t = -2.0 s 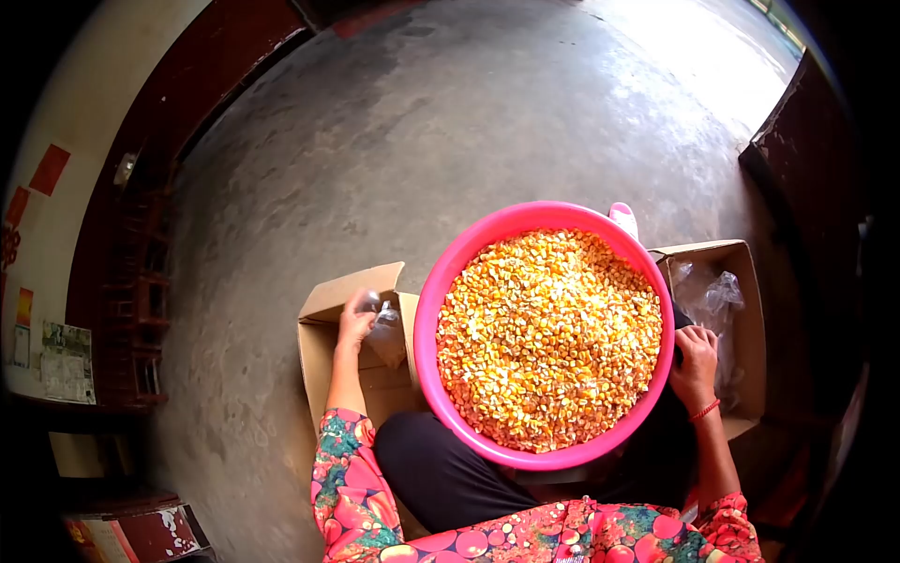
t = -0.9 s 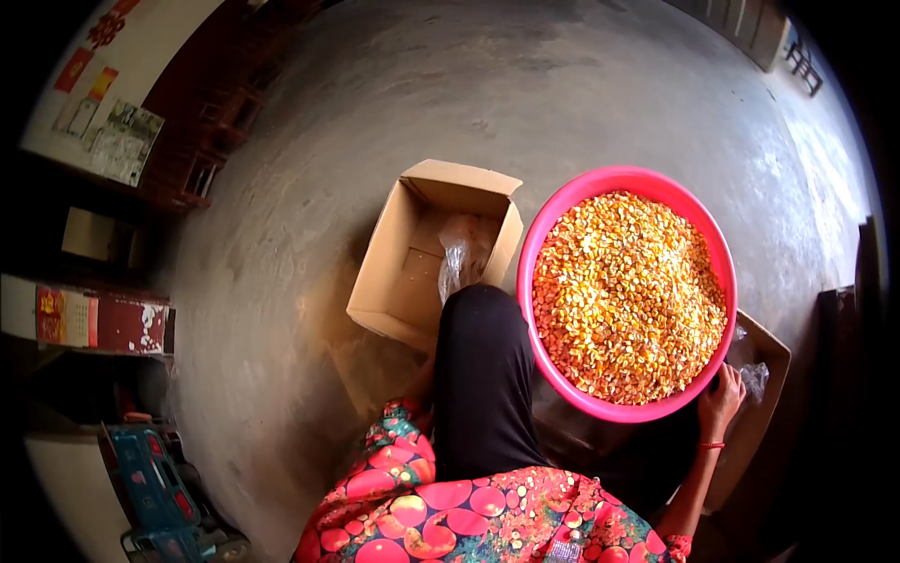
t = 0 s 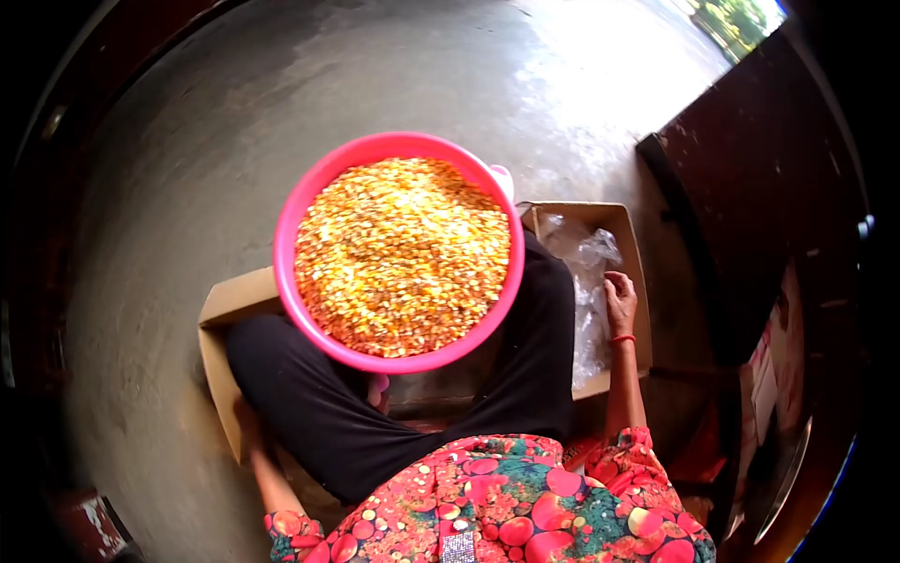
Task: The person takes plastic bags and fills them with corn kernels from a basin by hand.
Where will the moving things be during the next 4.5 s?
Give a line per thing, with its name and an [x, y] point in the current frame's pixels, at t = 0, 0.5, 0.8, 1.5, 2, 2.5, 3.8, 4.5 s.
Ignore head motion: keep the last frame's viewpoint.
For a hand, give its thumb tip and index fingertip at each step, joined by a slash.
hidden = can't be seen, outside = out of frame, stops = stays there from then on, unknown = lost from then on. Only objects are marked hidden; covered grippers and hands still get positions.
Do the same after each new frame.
open cardboard box: [239, 352] [219, 385] stops
clear plastic bag: hidden hidden hidden [584, 354] [576, 335] [582, 334] [426, 230] [404, 229]
left hand: [249, 382]/[258, 371] [449, 258]/[461, 245] [427, 259]/[436, 250] [420, 254]/[431, 244] [421, 250]/[429, 243] [415, 249]/[425, 240] [385, 236]/[398, 205] [335, 212]/[337, 218]
right hand: [606, 282]/[607, 276] [563, 361]/[566, 356] [558, 378]/[562, 371] [592, 370]/[591, 374] [556, 358]/[561, 345] [568, 351]/[570, 349] [479, 234]/[468, 169] [509, 193]/[497, 182]

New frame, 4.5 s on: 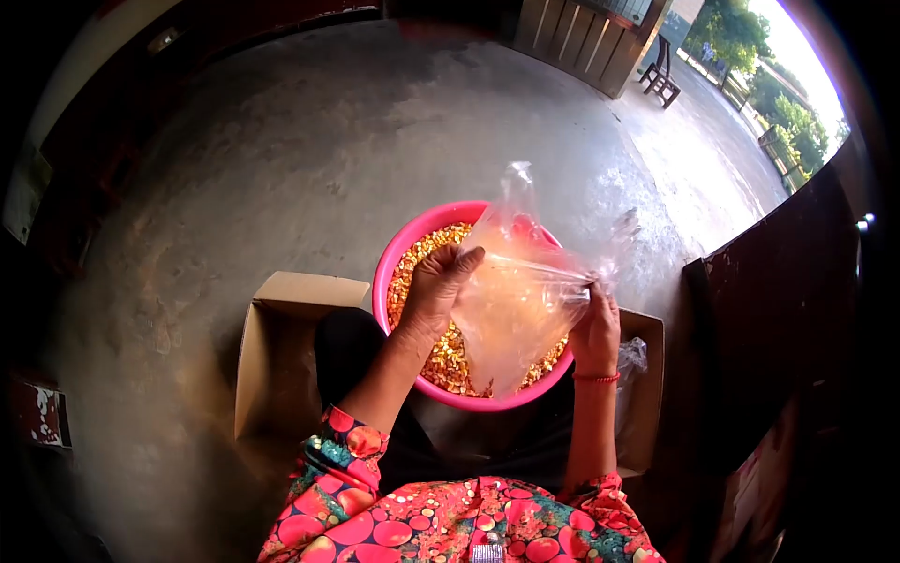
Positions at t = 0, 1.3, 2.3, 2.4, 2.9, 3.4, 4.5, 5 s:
clear plastic bag: [517, 289] [535, 244] [509, 270] [511, 271] [491, 270] [487, 261] [490, 242] [500, 240]
left hand: [476, 257]/[472, 262] [460, 238]/[459, 232] [459, 247]/[455, 243] [462, 252]/[460, 245] [470, 267]/[463, 268] [446, 239]/[453, 244] [459, 271]/[480, 268] [468, 254]/[466, 200]
right hand: [596, 286]/[591, 275] [622, 291]/[622, 284] [539, 286]/[548, 266] [509, 295]/[526, 262] [544, 276]/[540, 254] [507, 305]/[516, 310] [502, 303]/[499, 277] [468, 340]/[461, 333]

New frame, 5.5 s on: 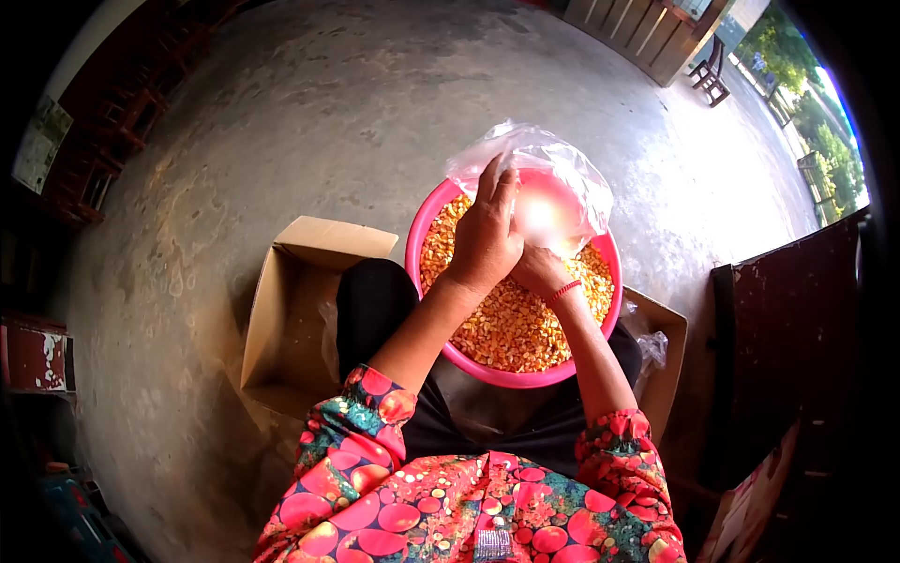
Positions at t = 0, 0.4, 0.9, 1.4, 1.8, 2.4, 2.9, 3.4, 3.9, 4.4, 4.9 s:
clear plastic bag: [537, 190] [541, 197] [548, 201] [559, 236] [549, 220] [572, 218] [553, 219] [569, 221] [573, 215] [561, 228] [553, 215]
left hand: [519, 214]/[514, 159] [513, 218]/[524, 170] [519, 232]/[538, 187] [529, 254]/[554, 210] [512, 218]/[537, 203] [510, 215]/[528, 182] [533, 231]/[545, 197] [540, 230]/[557, 206] [544, 245]/[575, 202] [545, 264]/[569, 205] [527, 235]/[533, 174]
right hand: [501, 251]/[496, 238] [500, 276]/[497, 265] [546, 239]/[536, 252] [578, 199]/[573, 209] [572, 219]/[571, 197] [625, 217]/[627, 191] [603, 219]/[595, 203] [513, 306]/[508, 286] [521, 293]/[525, 286] [622, 199]/[607, 218] [591, 173]/[578, 189]

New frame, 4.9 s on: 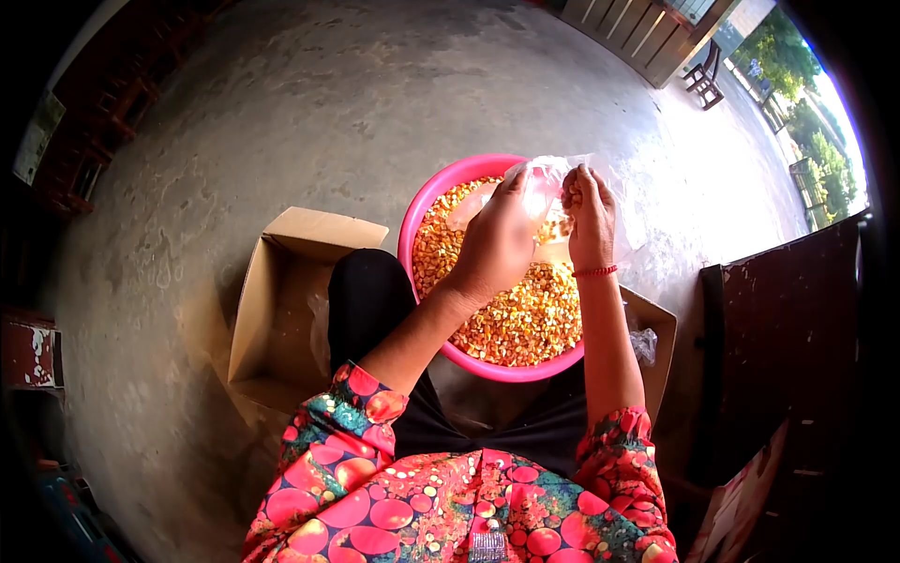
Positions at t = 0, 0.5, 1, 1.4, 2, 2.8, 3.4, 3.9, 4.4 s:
clear plastic bag: [548, 208] [540, 209] [549, 211] [544, 213] [554, 221] [564, 228] [562, 231] [560, 228] [542, 221]
left hand: [522, 228]/[529, 166] [501, 204]/[515, 163] [509, 230]/[506, 183] [502, 216]/[509, 166] [533, 241]/[533, 194] [538, 232]/[518, 173] [533, 237]/[521, 179] [519, 234]/[520, 180] [517, 234]/[518, 187]
right hand: [587, 168]/[574, 183] [641, 170]/[583, 145] [541, 242]/[545, 183] [610, 200]/[615, 176] [636, 240]/[619, 210] [561, 305]/[547, 296] [501, 310]/[508, 301] [572, 256]/[560, 279] [580, 177]/[569, 187]

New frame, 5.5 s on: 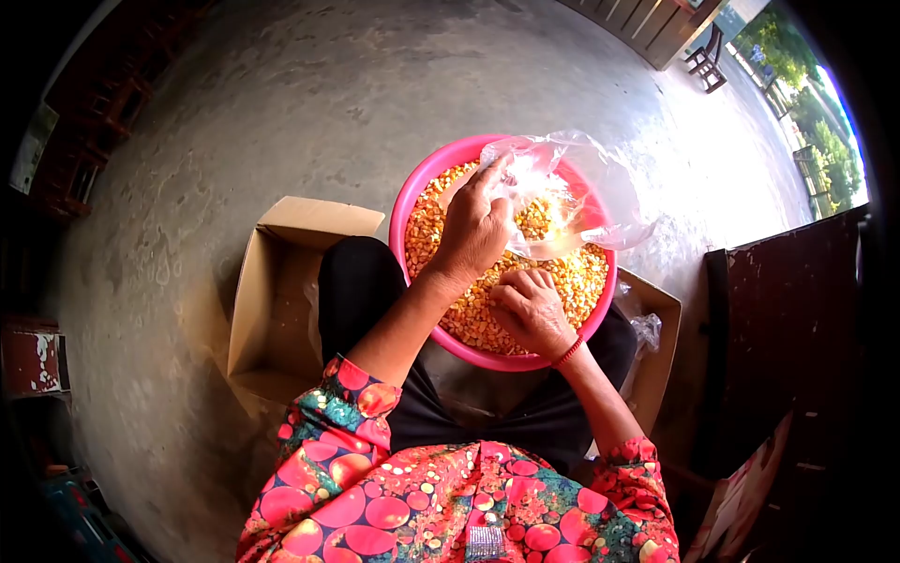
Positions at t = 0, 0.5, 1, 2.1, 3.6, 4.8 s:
clear plastic bag: [555, 197] [550, 194] [550, 188] [531, 193] stops
left hand: [501, 195]/[510, 154] [498, 196]/[499, 147] [502, 205]/[511, 179] [489, 199]/[500, 149] [495, 202]/[504, 159] [500, 210]/[510, 162]
right hand: [498, 312]/[497, 297] [500, 279]/[512, 283] [576, 205]/[562, 235] [559, 163]/[541, 162] [510, 261]/[507, 259] [561, 184]/[551, 206]

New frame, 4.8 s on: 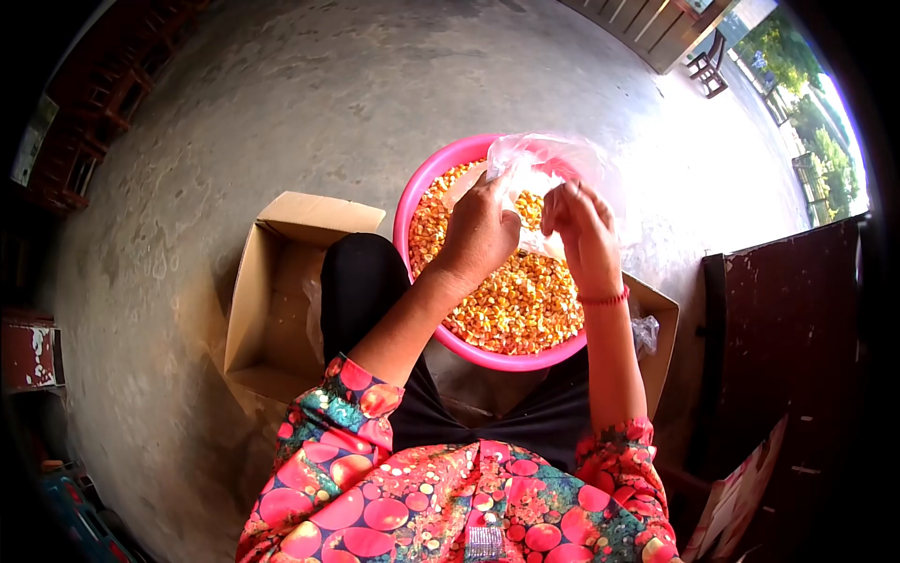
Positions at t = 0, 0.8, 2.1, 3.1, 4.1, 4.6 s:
right hand: [570, 186]/[560, 208] [528, 275]/[531, 263] [570, 151]/[552, 156] [530, 258]/[523, 246] [556, 333]/[553, 333] [683, 276]/[679, 262]

